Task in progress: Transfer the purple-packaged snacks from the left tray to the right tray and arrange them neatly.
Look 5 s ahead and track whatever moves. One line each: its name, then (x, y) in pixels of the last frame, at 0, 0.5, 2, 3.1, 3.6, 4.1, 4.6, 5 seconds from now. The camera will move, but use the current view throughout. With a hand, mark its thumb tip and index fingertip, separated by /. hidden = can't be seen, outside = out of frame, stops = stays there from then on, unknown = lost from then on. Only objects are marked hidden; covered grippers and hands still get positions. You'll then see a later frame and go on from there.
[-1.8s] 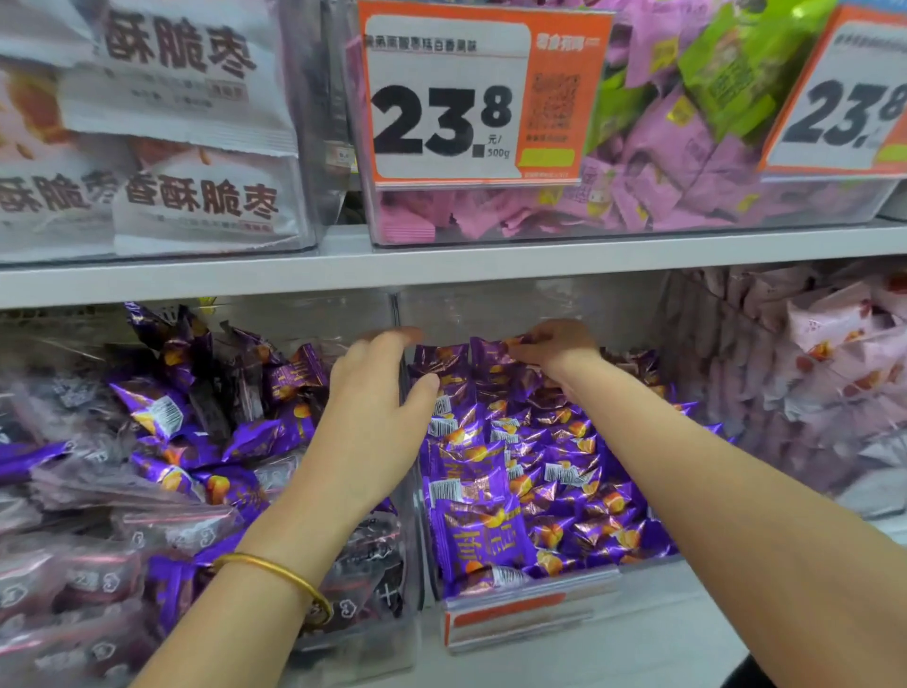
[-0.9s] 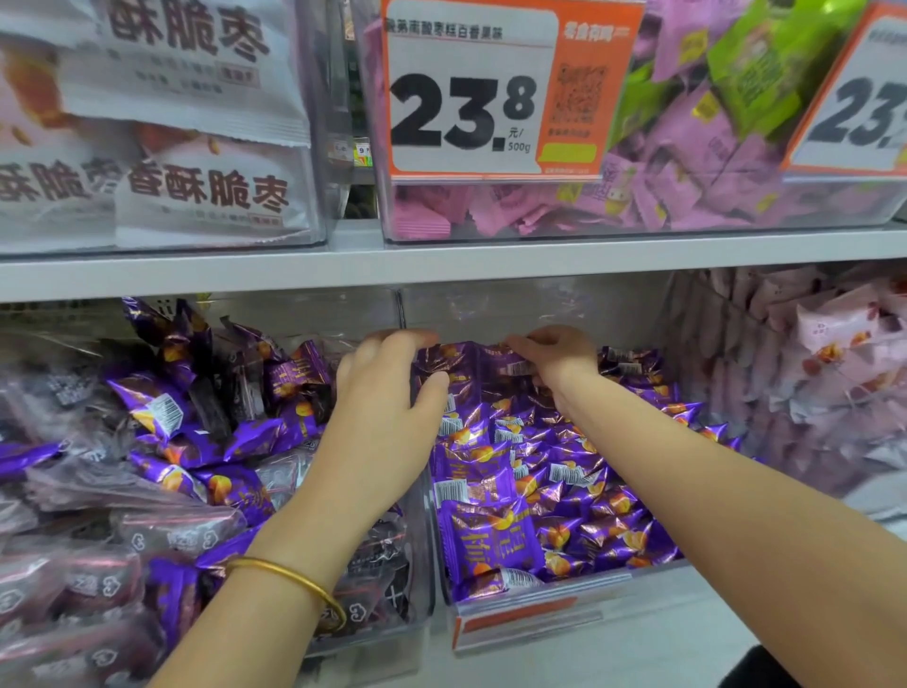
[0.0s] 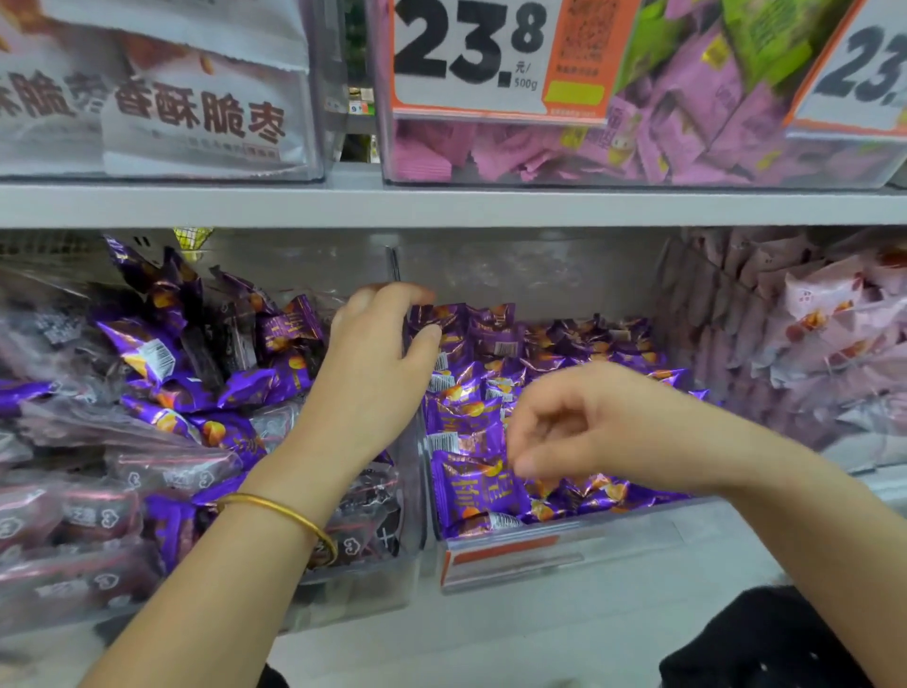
purple snack packet: hidden hidden hidden (336, 382) (343, 375) (330, 304) (312, 290) (308, 308)
purple snack packet: hidden hidden hidden hidden hidden (333, 347) (370, 402) (389, 401)
left hand: (433, 321)/(433, 287) (432, 321)/(435, 288) (203, 333)/(241, 288) (208, 298)/(220, 256) (210, 300)/(221, 258) (219, 309)/(232, 269) (284, 311)/(295, 266) (294, 303)/(274, 284)
right hand: (511, 469)/(516, 465) (490, 497)/(500, 465) (304, 403)/(291, 376) (324, 442)/(329, 397) (325, 422)/(337, 403) (332, 362)/(320, 336) (321, 389)/(320, 357) (350, 386)/(346, 354)

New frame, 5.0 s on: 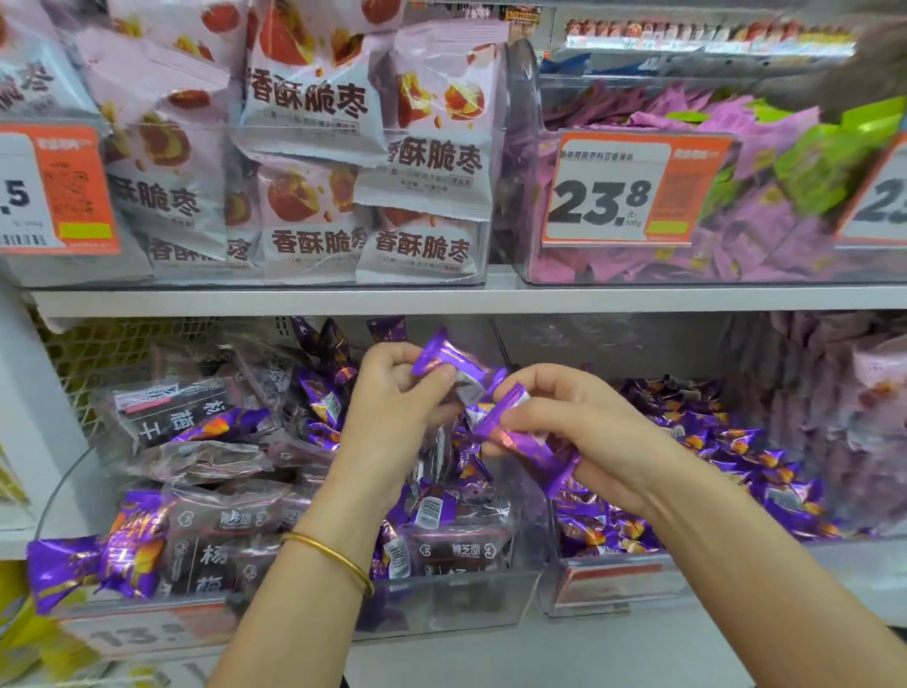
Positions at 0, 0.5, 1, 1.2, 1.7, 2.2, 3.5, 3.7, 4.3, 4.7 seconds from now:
purple snack packet: (458, 369) (453, 377) (477, 378) (500, 360) (630, 376) (574, 411) (585, 428) (582, 429) hidden hidden
purple snack packet: (526, 441) (525, 389) (535, 385) (564, 390) (670, 392) (607, 411) (608, 438) (604, 438) hidden hidden
left hand: (449, 365)/(434, 351) (467, 361)/(472, 357) (503, 363)/(497, 352) (532, 358)/(519, 329) (544, 344)/(530, 329) (533, 371)/(534, 335) (536, 373)/(537, 338) (530, 367)/(532, 334) (450, 398)/(469, 372) (492, 467)/(488, 434)
right hand: (496, 429)/(494, 405) (506, 353)/(497, 350) (527, 351)/(507, 353) (554, 372)/(544, 365) (656, 385)/(657, 372) (593, 402)/(591, 379) (596, 432)/(612, 404) (595, 439)/(607, 411) (494, 404)/(486, 387) (523, 413)/(525, 396)

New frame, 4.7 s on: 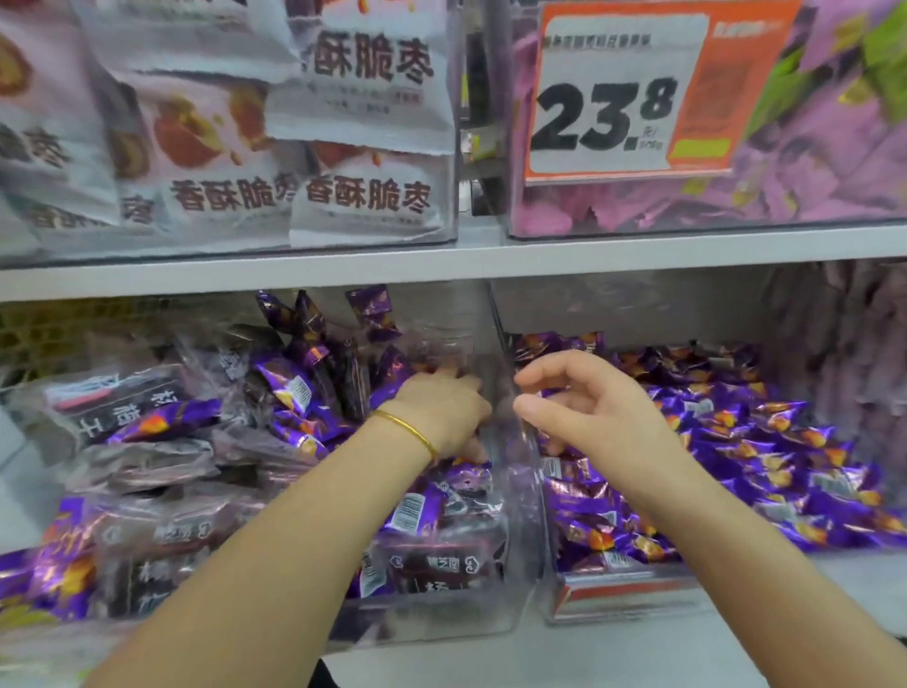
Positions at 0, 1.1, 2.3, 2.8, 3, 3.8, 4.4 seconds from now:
purple snack packet: (468, 457) (462, 430) (664, 407) (644, 416) (677, 418) (634, 444) (634, 455)
left hand: (488, 452)/(486, 414) (454, 419)/(451, 407) (548, 384)/(561, 350) (549, 387)/(560, 354) (547, 389)/(556, 353) (545, 388)/(557, 355) (426, 350)/(445, 325)
right hand: (514, 398)/(516, 377) (538, 398)/(530, 387) (662, 428)/(660, 404) (639, 426)/(648, 403) (674, 432)/(673, 411) (620, 451)/(638, 397) (621, 461)/(635, 393)

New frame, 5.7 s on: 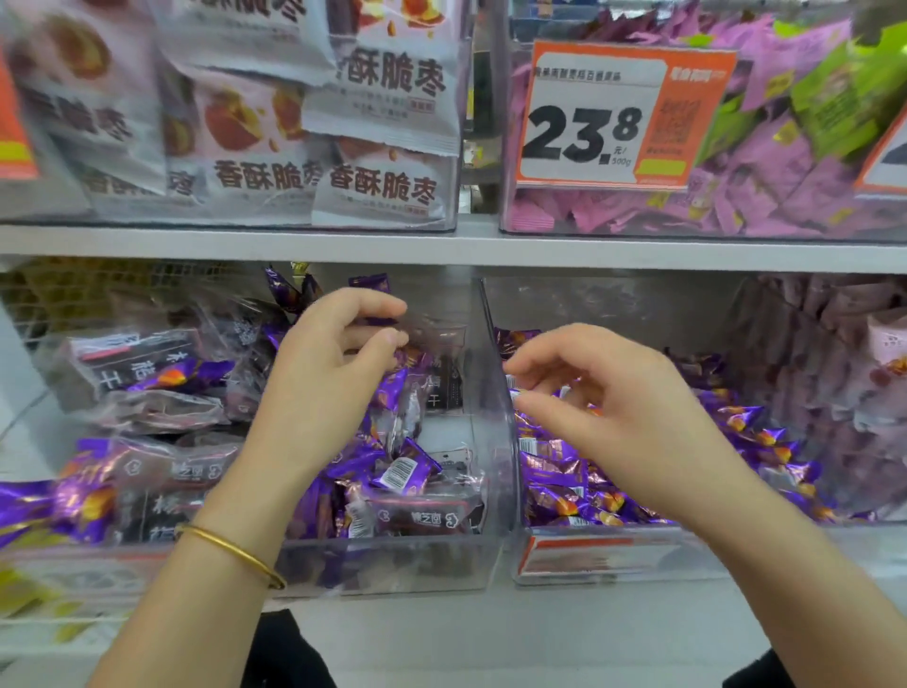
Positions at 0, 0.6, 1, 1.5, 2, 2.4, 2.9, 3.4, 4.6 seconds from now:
bunch of purple snack packets: (397, 470) (353, 480) (353, 471) (377, 435) (444, 359) (482, 355) (501, 350) (519, 356) (642, 389)
left hand: (392, 326)/(413, 305) (304, 340)/(326, 313) (296, 339)/(315, 311) (304, 336)/(324, 309) (432, 373)/(432, 332) (446, 346)/(445, 334) (525, 364)/(487, 317) (522, 375)/(502, 322) (646, 432)/(653, 349)
right hand: (512, 396)/(501, 373) (352, 486)/(361, 411) (333, 500)/(349, 398) (347, 430)/(355, 365) (424, 349)/(440, 302) (496, 349)/(509, 303) (509, 337)/(518, 300) (564, 315)/(560, 317) (636, 410)/(629, 318)

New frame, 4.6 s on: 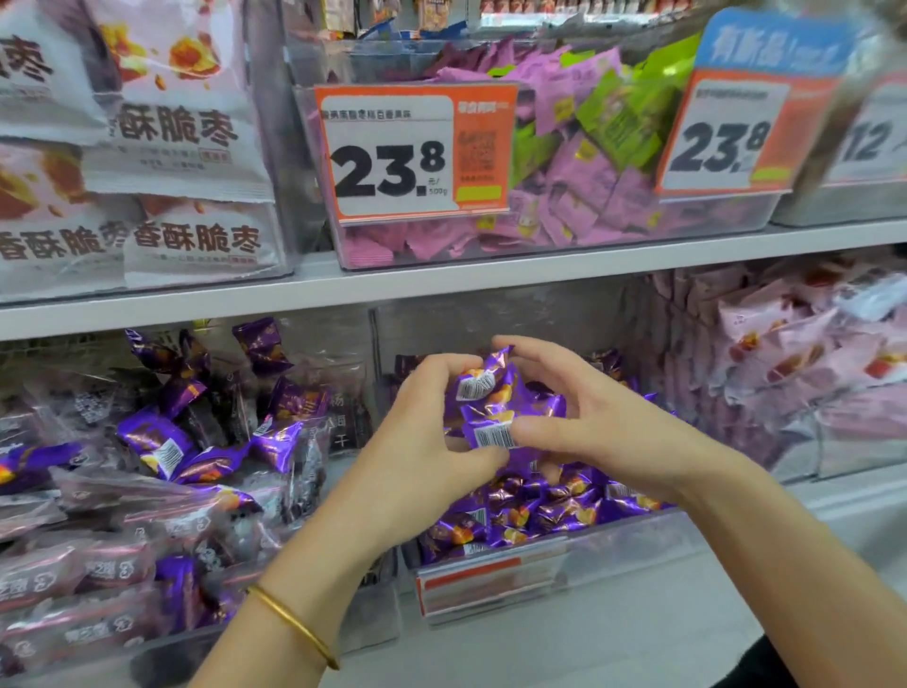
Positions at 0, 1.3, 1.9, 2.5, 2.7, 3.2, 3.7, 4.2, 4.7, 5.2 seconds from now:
bunch of purple snack packets: (499, 409) (519, 484) (518, 486) (521, 492) (521, 488) (519, 491) (509, 489) stops
pair of purple snack packets: hidden hidden hidden hidden hidden hidden hidden (198, 593) (168, 480) (114, 461)
left hand: (514, 449)/(504, 367) (443, 395)/(455, 361) (443, 395)/(454, 361) (444, 395)/(454, 360) (443, 394)/(452, 360) (443, 394)/(453, 361) (346, 373)/(364, 338) (42, 445)/(67, 397) (169, 480)/(153, 429) (135, 466)/(115, 432)
right hand: (501, 428)/(490, 336) (522, 502)/(523, 421) (526, 505)/(513, 414) (538, 525)/(528, 467) (534, 523)/(536, 468) (523, 529)/(535, 454) (468, 458)/(496, 427) (150, 573)/(217, 554) (204, 458)/(194, 469) (191, 594)/(237, 565)

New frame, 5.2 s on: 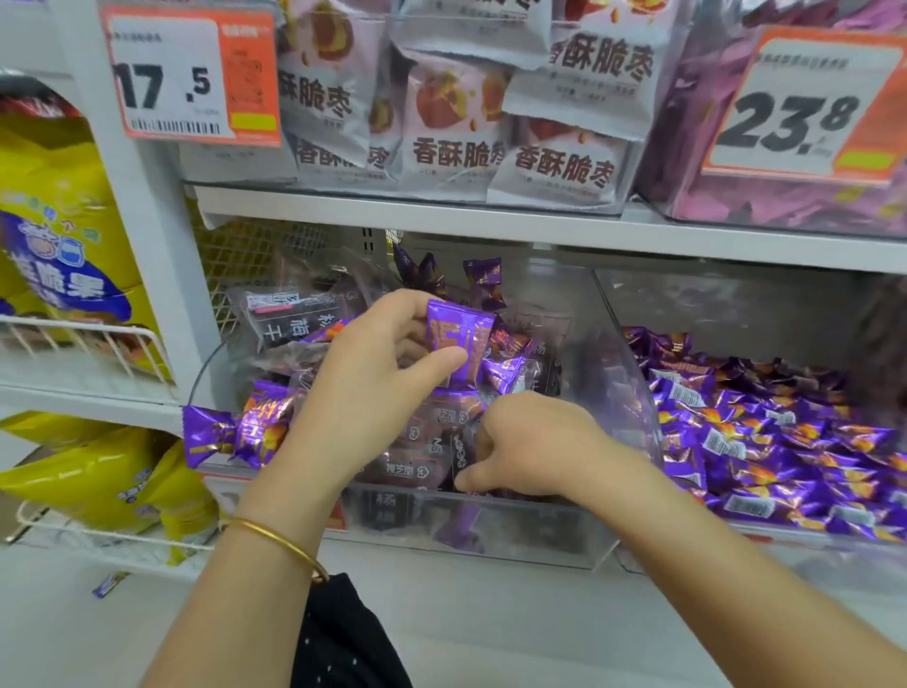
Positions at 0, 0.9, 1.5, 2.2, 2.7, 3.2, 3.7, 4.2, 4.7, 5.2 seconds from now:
pair of purple snack packets: (458, 342) (412, 303) (423, 308) (427, 307) (790, 377) (817, 489) (795, 508) (793, 506) (776, 503) (776, 503)
purple snack packet: (505, 374) (495, 373) (479, 382) (502, 347) (849, 370) (858, 403) (865, 427) (839, 431) (872, 390) (832, 404)
left hand: (465, 351)/(469, 318) (440, 307)/(413, 259) (443, 312)/(426, 262) (449, 311)/(428, 256) (818, 412)/(826, 344) (857, 520)/(846, 468) (791, 500)/(819, 493) (774, 510)/(812, 521) (825, 432)/(837, 403) (812, 378)/(793, 414)
right hand: (453, 469)/(482, 459) (487, 406)/(467, 347) (466, 425)/(456, 359) (515, 352)/(495, 323) (832, 394)/(845, 377) (847, 412)/(851, 390) (846, 436)/(858, 439) (826, 438)/(831, 431) (863, 401)/(850, 396) (823, 428)/(832, 413)

